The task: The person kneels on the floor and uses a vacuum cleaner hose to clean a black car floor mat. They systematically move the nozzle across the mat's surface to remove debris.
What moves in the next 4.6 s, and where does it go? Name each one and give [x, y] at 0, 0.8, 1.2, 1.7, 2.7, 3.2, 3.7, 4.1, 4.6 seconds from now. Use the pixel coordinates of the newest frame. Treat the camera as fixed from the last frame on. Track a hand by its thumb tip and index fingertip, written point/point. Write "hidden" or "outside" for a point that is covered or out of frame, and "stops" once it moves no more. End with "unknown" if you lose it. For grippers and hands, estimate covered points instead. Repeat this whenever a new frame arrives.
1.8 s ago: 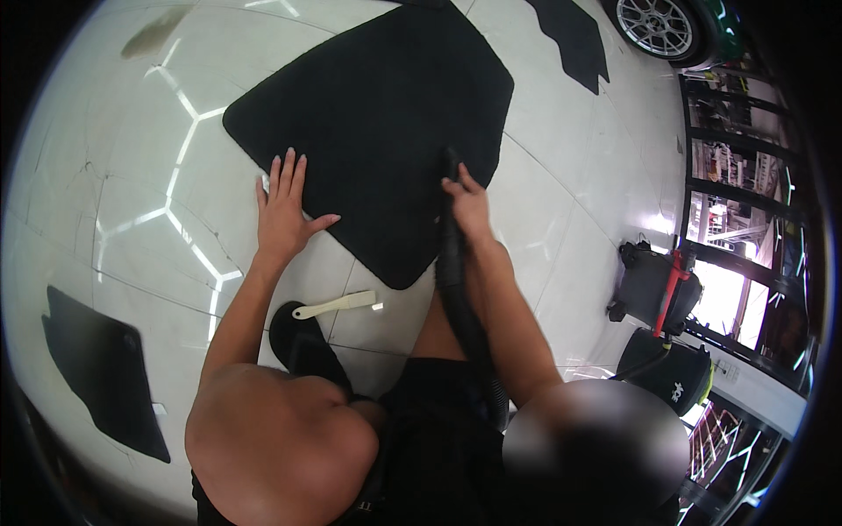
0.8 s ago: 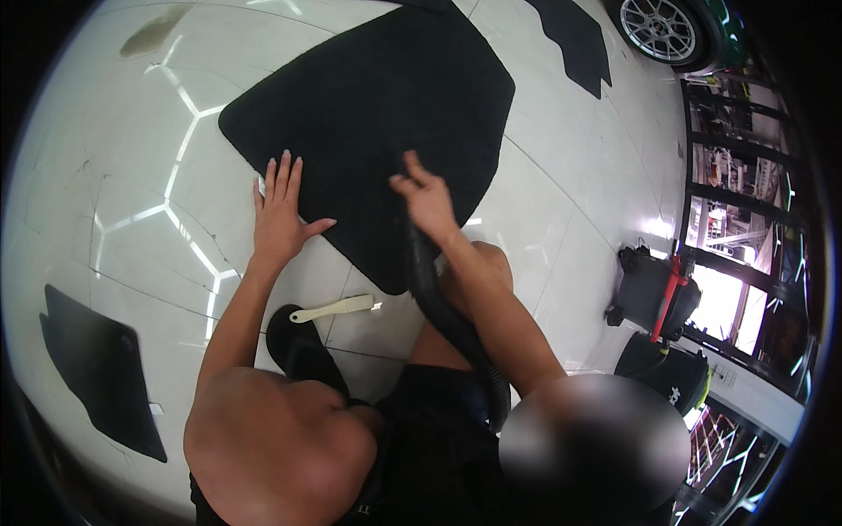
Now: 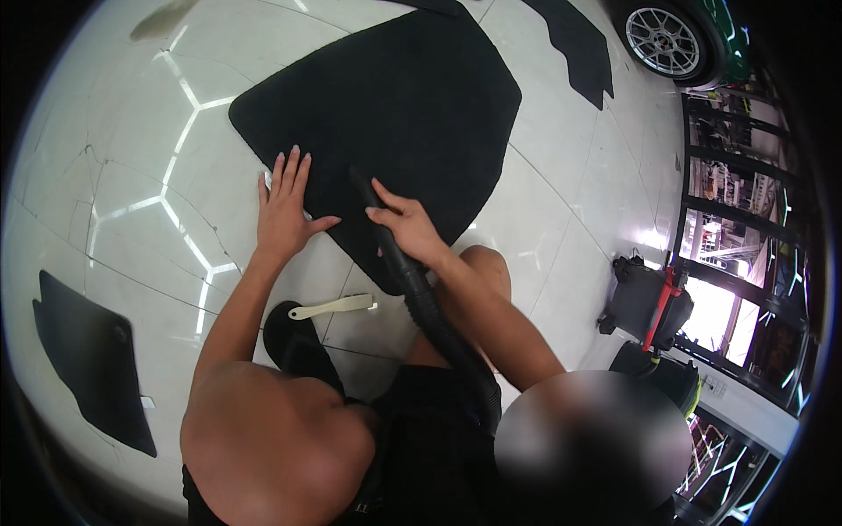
black vacuum hose with nozzle: [413, 283] [418, 255] [396, 282] [424, 264] [370, 267] [362, 277] [363, 274] [354, 287] [398, 250]
left hand: [334, 221]/[307, 154] [334, 222]/[307, 154] [342, 216]/[293, 149] [340, 215]/[282, 151] [324, 222]/[278, 160] [317, 219]/[277, 161] [322, 219]/[278, 161] [314, 216]/[273, 165] [335, 215]/[278, 158]
right hand: [380, 200]/[387, 177] [379, 164]/[386, 144] [347, 200]/[356, 167] [391, 181]/[405, 163] [303, 192]/[312, 157] [299, 201]/[312, 163] [296, 187]/[313, 146] [298, 190]/[315, 154] [346, 153]/[365, 124]

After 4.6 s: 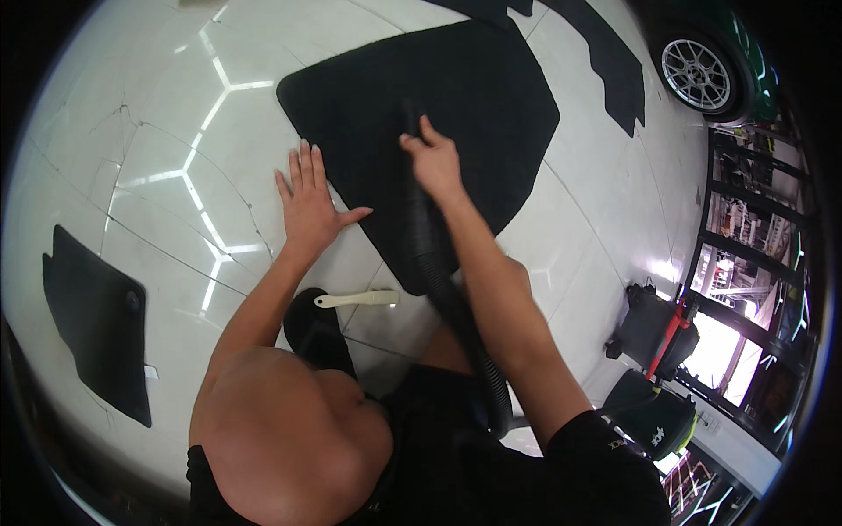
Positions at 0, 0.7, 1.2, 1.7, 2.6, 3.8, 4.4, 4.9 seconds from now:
black vacuum hose with nozzle: [428, 250] [481, 265] [471, 265] [426, 267] [421, 298] [409, 253] [420, 281] [416, 277]
right hand: [387, 149]/[407, 122] [434, 179]/[442, 158] [460, 169]/[476, 153] [405, 167]/[421, 142] [350, 213]/[358, 181] [354, 162]/[371, 127] [364, 204]/[370, 168] [367, 178]/[380, 145]

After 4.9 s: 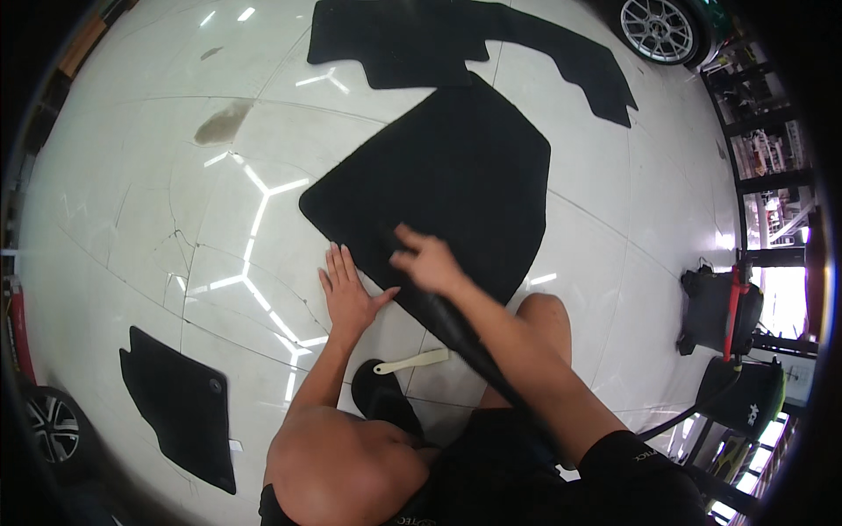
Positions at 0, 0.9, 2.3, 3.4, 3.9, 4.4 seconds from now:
black vacuum hose with nozzle: [458, 334] [498, 344] [482, 349] [463, 350] [481, 303] [489, 292]
left hand: [395, 292]/[342, 248] [392, 299]/[355, 234] [388, 296]/[351, 234] [390, 296]/[352, 237] [396, 298]/[359, 240] [402, 296]/[367, 239]
right hand: [395, 260]/[401, 229] [450, 266]/[454, 243] [465, 266]/[478, 249] [431, 262]/[441, 237] [418, 225]/[422, 202] [442, 204]/[457, 187]

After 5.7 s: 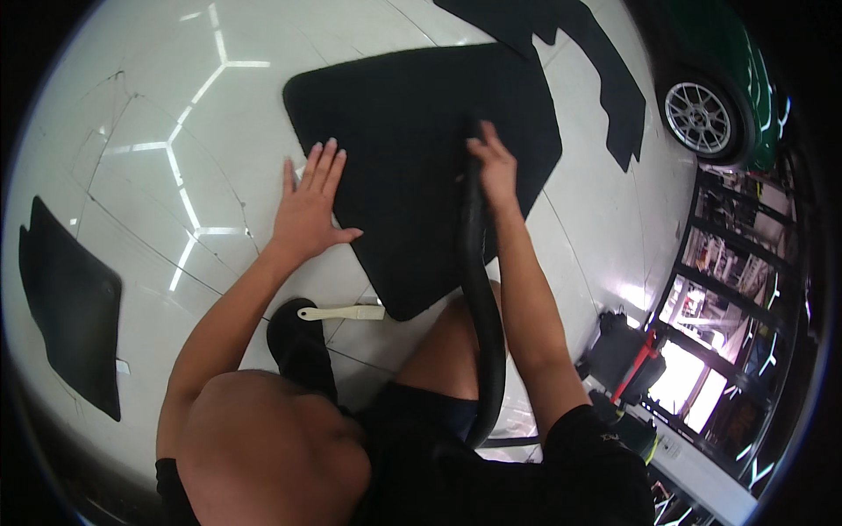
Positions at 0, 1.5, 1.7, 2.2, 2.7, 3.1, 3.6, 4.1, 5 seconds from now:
black vacuum hose with nozzle: [472, 256] [449, 227] [456, 218] [477, 203] [472, 209] [498, 226] [466, 226] [447, 246] [478, 239]
left hand: [354, 234]/[339, 153] [348, 238]/[331, 158] [350, 237]/[334, 159] [351, 239]/[334, 162] [348, 243]/[338, 168] [344, 243]/[330, 171] [385, 153]/[401, 92] [377, 149]/[404, 85] [375, 156]/[387, 81]
right hand: [453, 147]/[460, 130] [399, 126]/[402, 100] [435, 113]/[444, 91] [444, 109]/[456, 93] [460, 113]/[478, 98] [498, 110]/[502, 102] [452, 129]/[457, 109] [409, 155]/[420, 121] [473, 135]/[480, 124]

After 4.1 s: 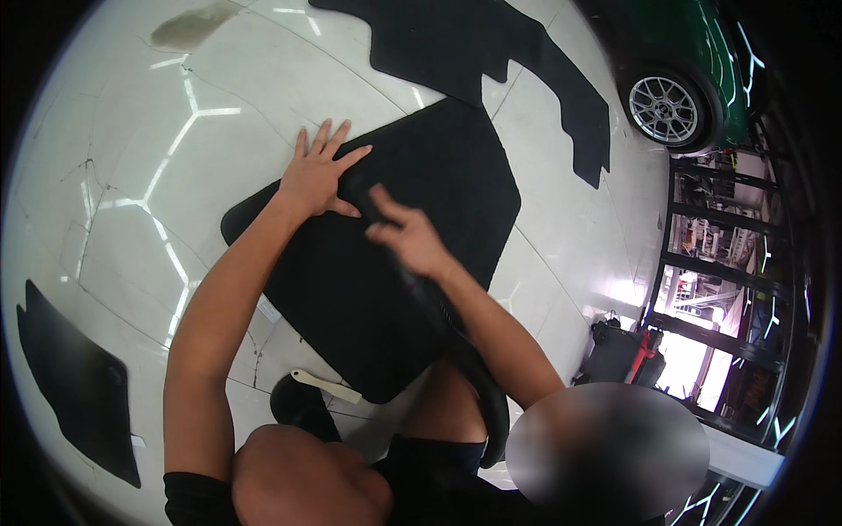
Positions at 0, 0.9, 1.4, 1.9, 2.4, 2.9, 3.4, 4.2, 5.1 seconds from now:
black vacuum hose with nozzle: [426, 305] [456, 289] [423, 289] [442, 334] [422, 336] [399, 353] [419, 335] [437, 325] [422, 323]
left hand: [348, 217]/[366, 147] [347, 224]/[348, 146] unknown
right hand: [379, 223]/[386, 183] [439, 191]/[446, 173] [408, 192]/[423, 168] [396, 273]/[394, 240] [392, 257]/[401, 223] [369, 266]/[373, 232] [393, 249]/[406, 223] [427, 246]/[432, 224] [397, 246]/[410, 221]

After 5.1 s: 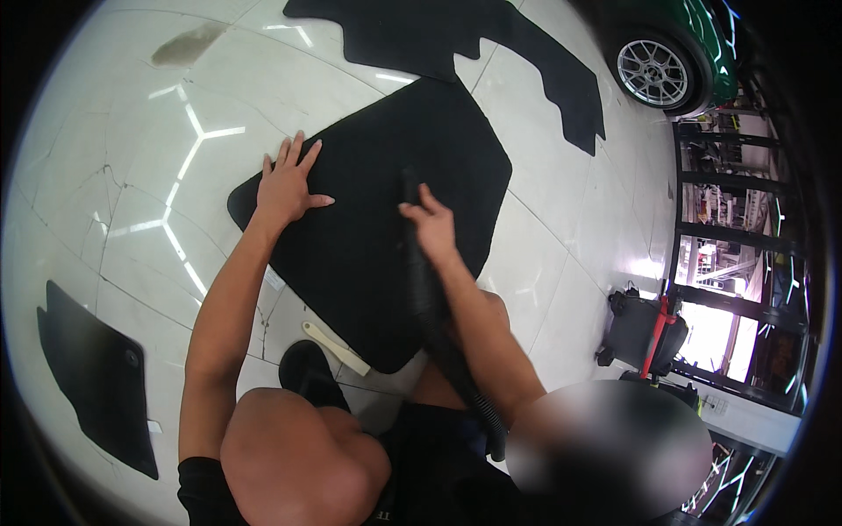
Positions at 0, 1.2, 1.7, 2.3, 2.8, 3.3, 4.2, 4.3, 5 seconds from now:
black vacuum hose with nozzle: [422, 289] [436, 295] [429, 308] [443, 292] [439, 294] [442, 307] [437, 280] [444, 270] [478, 294]
right hand: [389, 213]/[403, 194] [405, 214]/[416, 193] [397, 229]/[411, 204] [429, 204]/[432, 191] [439, 205]/[457, 189] [435, 225]/[446, 210] [406, 183]/[416, 166] [421, 176]/[428, 163] [491, 214]/[500, 208]

